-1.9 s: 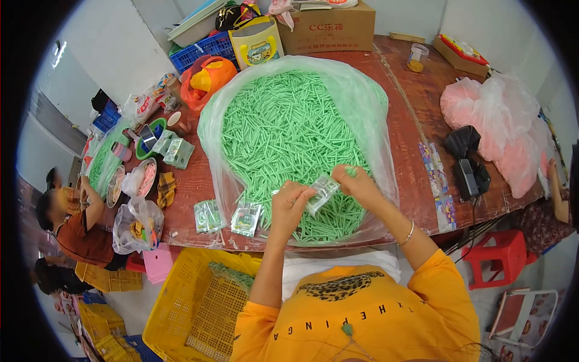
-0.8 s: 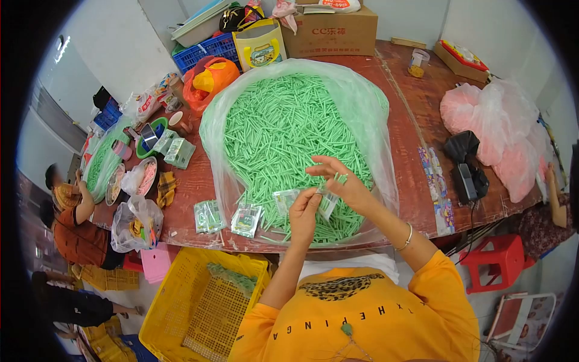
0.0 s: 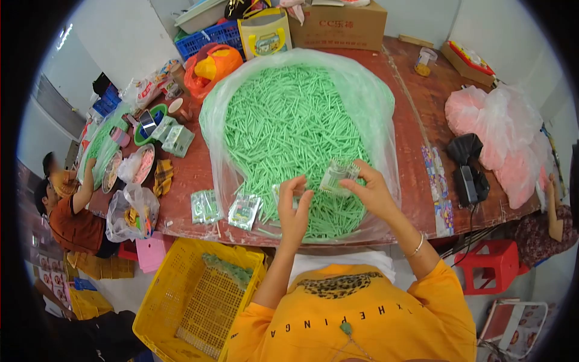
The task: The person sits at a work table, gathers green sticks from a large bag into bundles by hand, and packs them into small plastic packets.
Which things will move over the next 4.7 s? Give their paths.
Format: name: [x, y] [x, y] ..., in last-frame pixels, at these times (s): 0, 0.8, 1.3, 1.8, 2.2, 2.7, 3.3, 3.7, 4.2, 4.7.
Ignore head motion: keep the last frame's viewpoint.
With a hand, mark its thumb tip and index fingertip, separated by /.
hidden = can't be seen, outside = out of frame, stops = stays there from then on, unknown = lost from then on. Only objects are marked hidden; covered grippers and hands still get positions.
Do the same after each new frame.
bundle of green sticks: hidden hidden hidden [336, 137] [337, 158] [332, 168] [339, 171] [345, 172] [344, 162] [350, 156]
left hand: [312, 194]/[304, 179] [281, 208]/[269, 193] [310, 207]/[305, 193] [301, 199]/[297, 187] [311, 180]/[307, 167] [328, 170]/[327, 157] [324, 178]/[327, 165] [324, 181]/[327, 171] [326, 175]/[336, 166] [307, 156]/[303, 147]
right hand: [343, 184]/[344, 177] [352, 168]/[348, 158] [339, 133]/[334, 125] [327, 128]/[330, 135] [332, 140]/[331, 150] [320, 172]/[323, 165] [328, 168]/[330, 175] [353, 141]/[346, 160] [335, 148]/[330, 146] [334, 154]/[338, 159]

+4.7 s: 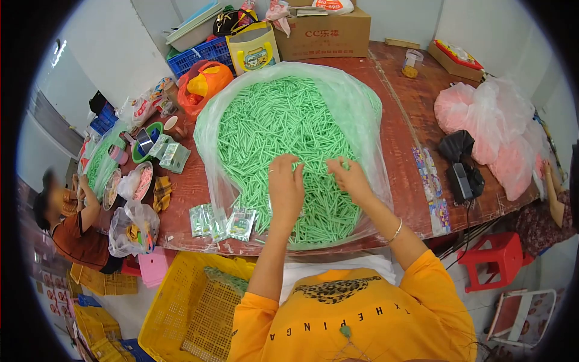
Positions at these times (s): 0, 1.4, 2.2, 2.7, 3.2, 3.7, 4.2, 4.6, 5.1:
small clear printed plastic packet: hidden [295, 197] [305, 208] [307, 209] [318, 210] [316, 209] [321, 205] [313, 185] [324, 151]
bundle of green sticks: [345, 166] [342, 195] [335, 193] [342, 191] [338, 183] [326, 194] [324, 195] hidden hidden
left hand: [302, 168]/[297, 159] [291, 200]/[285, 196] [306, 206]/[301, 205] [311, 212]/[309, 209] [309, 211]/[311, 206] [309, 208]/[312, 203] [314, 203]/[316, 194] [306, 187]/[306, 178] [288, 171]/[280, 157]
right hand: [328, 164]/[333, 168] [324, 200]/[331, 196] [319, 203]/[324, 198] [322, 203]/[328, 200] [346, 156]/[318, 164] [329, 170]/[303, 183] [334, 162]/[306, 173] [326, 148]/[320, 139] [329, 153]/[328, 148]

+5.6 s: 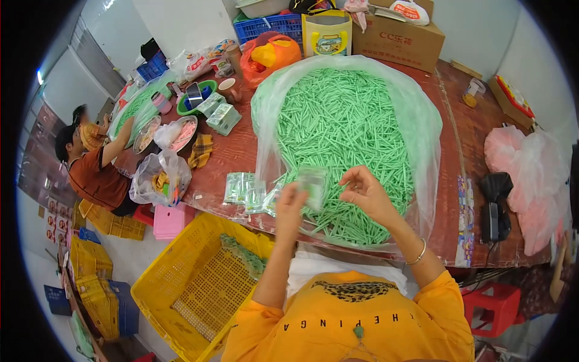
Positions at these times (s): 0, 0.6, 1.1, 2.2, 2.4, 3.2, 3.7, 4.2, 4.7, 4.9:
bundle of green sticks: hidden hidden hidden [375, 154] [369, 156] [365, 164] [362, 161] [371, 165] [372, 158] [372, 160]
left hand: [305, 192]/[305, 186] [328, 203]/[324, 187] [334, 203]/[333, 191] [337, 187]/[340, 177] [336, 177]/[338, 167] [327, 137]/[323, 123] [347, 165]/[348, 158] [347, 169]/[349, 160] [359, 174]/[352, 154] [355, 170]/[355, 162]
right hand: [341, 195]/[347, 181] [386, 171]/[384, 162] [357, 153]/[368, 142] [362, 130]/[359, 142] [358, 141]/[360, 155] [355, 164]/[352, 162] [356, 167]/[355, 163] [380, 134]/[374, 158] [392, 131]/[378, 152] [396, 136]/[379, 152]

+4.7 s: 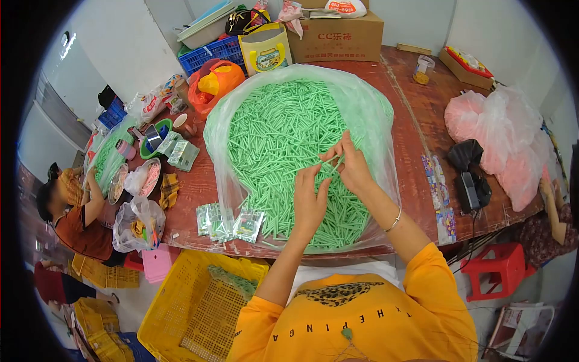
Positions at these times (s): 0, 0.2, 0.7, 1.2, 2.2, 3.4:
bundle of green sticks: [337, 163] [337, 165] [340, 167] [343, 201] [342, 187] [357, 223]
left hand: [327, 181]/[317, 163] [323, 178]/[322, 170] [328, 177]/[333, 166] [304, 211]/[303, 199] [319, 190]/[320, 185] [268, 232]/[260, 222]
right hand: [351, 132]/[341, 155] [355, 136]/[342, 155] [334, 153]/[323, 167] [329, 197]/[328, 202] [337, 180]/[332, 184] [343, 220]/[341, 222]

